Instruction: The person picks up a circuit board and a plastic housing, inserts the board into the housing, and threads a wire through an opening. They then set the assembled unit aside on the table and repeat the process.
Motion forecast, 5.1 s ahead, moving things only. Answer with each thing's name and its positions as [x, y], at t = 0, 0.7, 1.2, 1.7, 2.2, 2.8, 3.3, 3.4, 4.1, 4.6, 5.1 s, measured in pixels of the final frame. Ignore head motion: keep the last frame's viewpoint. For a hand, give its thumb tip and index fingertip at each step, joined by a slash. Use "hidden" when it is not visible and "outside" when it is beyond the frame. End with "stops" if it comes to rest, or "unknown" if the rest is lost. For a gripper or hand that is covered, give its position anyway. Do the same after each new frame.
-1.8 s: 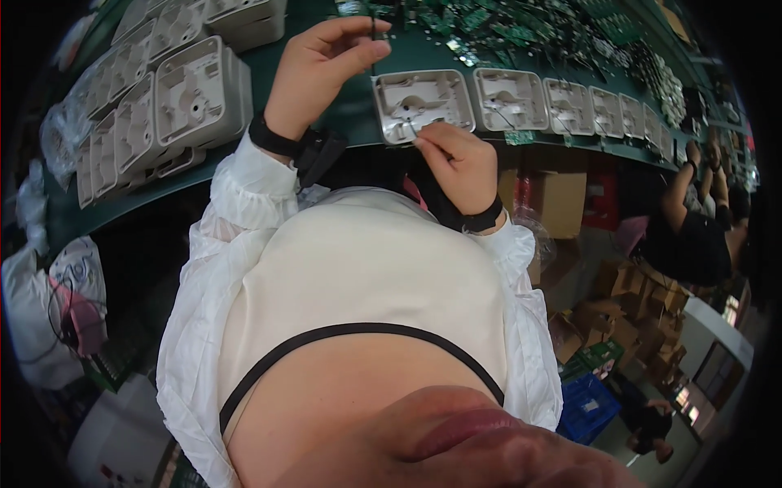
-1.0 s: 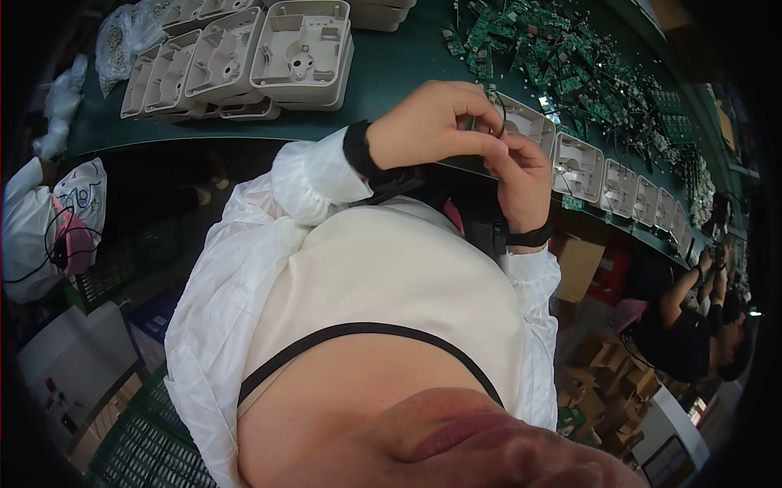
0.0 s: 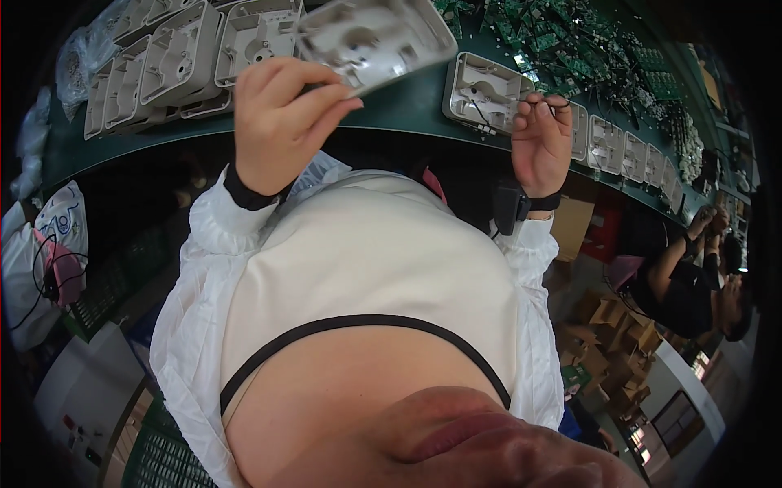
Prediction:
white plastic housing: [376, 43] [386, 77] [398, 83] [401, 86] [404, 90] [404, 89] [396, 82] [394, 81] [379, 71] [385, 80] [391, 74]
green circuit board with wire: [574, 98] [560, 90] [449, 47] [447, 59] [437, 69] [424, 67] [435, 98] [427, 106] [382, 126] [369, 130] [378, 126]
left hand: [342, 102]/[336, 89] [356, 119]/[354, 83] [377, 118]/[353, 35] [384, 125]/[368, 39] [388, 130]/[380, 48] [382, 127]/[375, 44] [379, 125]/[360, 41] [378, 124]/[357, 41] [363, 119]/[337, 44] [351, 122]/[343, 53] [334, 148]/[323, 125]
right hand: [546, 111]/[547, 98] [497, 98]/[502, 87] [424, 101]/[421, 88] [415, 99]/[413, 90] [406, 101]/[410, 89] [435, 74]/[438, 60] [429, 109]/[435, 87] [418, 116]/[422, 92] [386, 126]/[388, 114] [373, 129]/[374, 124] [396, 120]/[384, 97]

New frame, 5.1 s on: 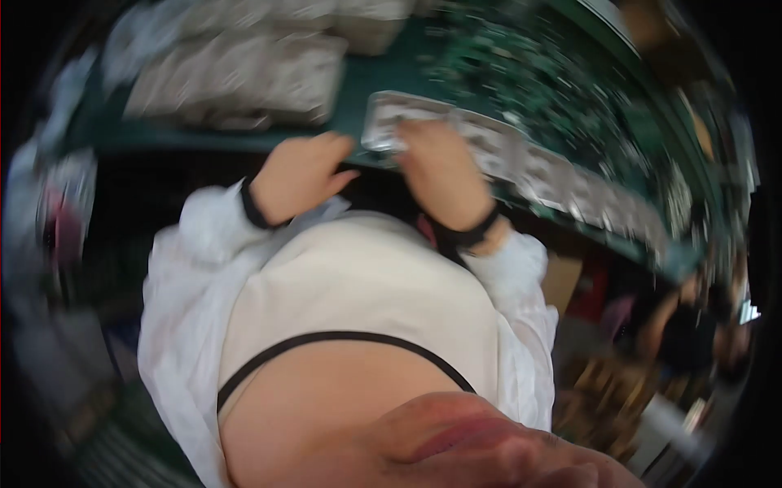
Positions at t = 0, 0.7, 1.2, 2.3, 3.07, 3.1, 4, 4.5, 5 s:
white plastic housing: [302, 76] [302, 76] [310, 72] [332, 79] [331, 78] [332, 79] [345, 111] [354, 111] [356, 110]
green circuit board with wire: hidden hidden hidden [496, 56] [460, 148] [460, 148] [500, 151] [442, 93] [404, 99]
left hand: [349, 178]/[343, 156] [345, 199]/[345, 181] [332, 133]/[320, 106] [327, 130]/[327, 116] [329, 123]/[328, 111] [329, 123]/[328, 111] [324, 150]/[326, 139] [339, 144]/[329, 93] [344, 146]/[322, 79]
right hand: [405, 160]/[399, 139] [270, 324]/[246, 331] [378, 217]/[352, 208] [528, 58]/[514, 58] [428, 160]/[426, 154] [428, 160]/[427, 154] [461, 150]/[456, 141] [389, 105]/[382, 96] [365, 119]/[363, 109]

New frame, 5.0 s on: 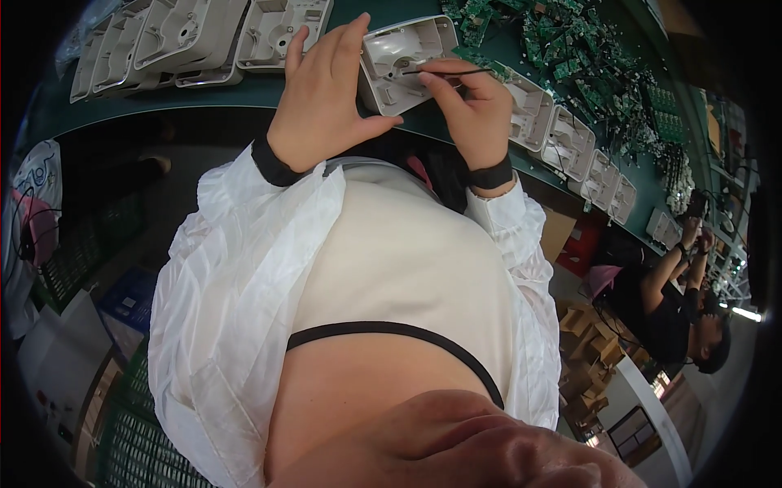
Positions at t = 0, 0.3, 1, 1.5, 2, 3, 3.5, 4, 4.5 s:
white plastic housing: [409, 65] [414, 67] [412, 71] [410, 69] [412, 67] [406, 80] stops
green circuit board with wire: [486, 66] [467, 72] [455, 69] [463, 65] [470, 83] [419, 125] [384, 131] [397, 120] [397, 120]
left hand: [392, 115]/[374, 21] [394, 113]/[379, 24] [397, 117]/[392, 29] [393, 117]/[383, 29] [395, 116]/[381, 28] [391, 130]/[378, 39] [375, 124]/[362, 32] [359, 105]/[363, 43] [367, 99]/[368, 39]
right hand: [426, 82]/[424, 67] [417, 93]/[409, 80] [406, 89]/[405, 79] [431, 93]/[435, 82] [458, 87]/[477, 70] [421, 141]/[421, 128] [392, 129]/[392, 122] [470, 134]/[474, 126] [600, 188]/[611, 196]

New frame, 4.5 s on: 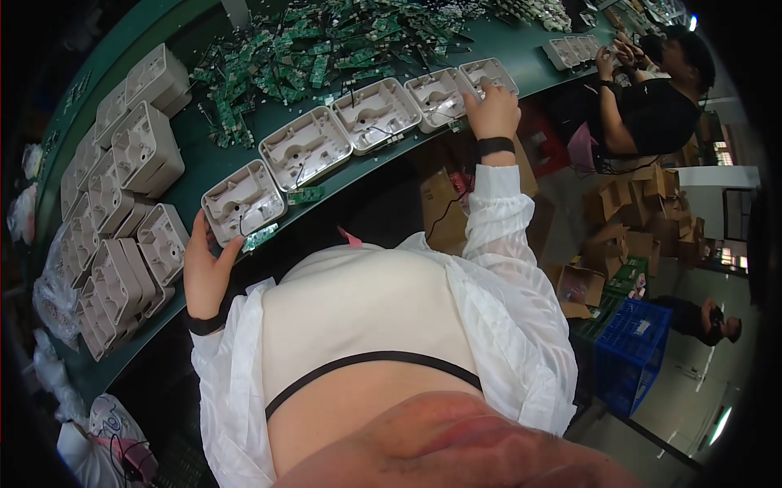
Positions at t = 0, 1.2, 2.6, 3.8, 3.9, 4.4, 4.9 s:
white plastic housing: [305, 148] [305, 148] [392, 117] [437, 92] stops
white plastic housing: [243, 204] [245, 202] [325, 155] [371, 122] stops
white plastic housing: [164, 243] [164, 243] [164, 243] [164, 243] [160, 238] [164, 239] [197, 218]
green circuit board with wire: [305, 195] [305, 195] [386, 160] hidden hidden [446, 119] [446, 119]
green circuit board with wire: [260, 238] [260, 238] [340, 190] [391, 151] stops
green circuit board with wire: hidden hidden hidden hidden hidden [365, 68] [352, 56]
white housing with wired board: [376, 115] [376, 115] [458, 93] [482, 77] stops
white housing with wired board: [440, 98] [521, 64] [512, 63] stops
white housing with wired board: [489, 79] [551, 57] [539, 58] stops
left hand: [238, 241]/[207, 208] [225, 233]/[213, 222] [299, 194]/[284, 166] [207, 231]/[186, 219] [198, 238]/[176, 231] [191, 250]/[179, 251] [214, 250]/[205, 248]
right hand: [466, 95]/[482, 89] [538, 64]/[543, 65] [424, 104]/[435, 110] [437, 85]/[439, 76] [417, 89]/[415, 77] [394, 77]/[387, 67] [363, 44]/[368, 39]

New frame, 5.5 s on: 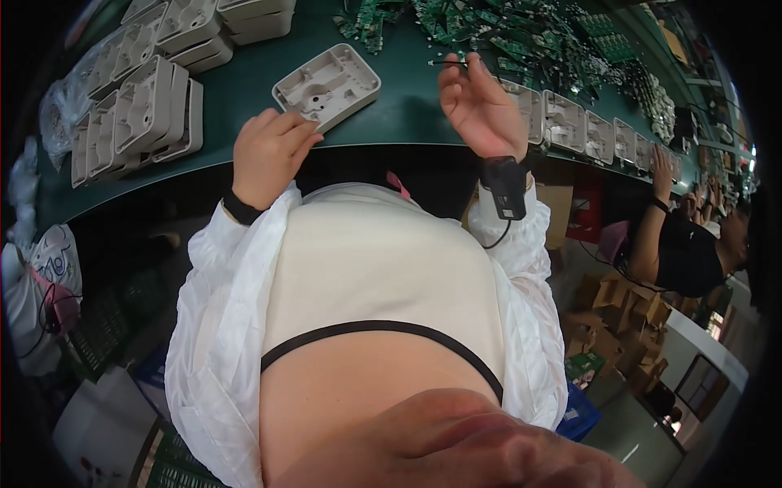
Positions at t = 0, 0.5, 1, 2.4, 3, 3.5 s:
white plastic housing: [326, 88] [323, 91] [333, 92] [348, 83] [338, 86] [345, 91]
green circuit board with wire: [485, 67] [462, 69] [402, 78] [403, 66] [388, 90] [359, 128]
left hand: [316, 138]/[312, 128] [311, 133]/[282, 72] [326, 140]/[295, 68] [330, 131]/[316, 59] [334, 134]/[308, 61] [334, 137]/[311, 63]
right hand: [479, 65]/[470, 59] [405, 85]/[405, 75] [348, 102]/[348, 94] [388, 73]/[406, 49] [382, 99]/[392, 79] [366, 134]/[368, 125]

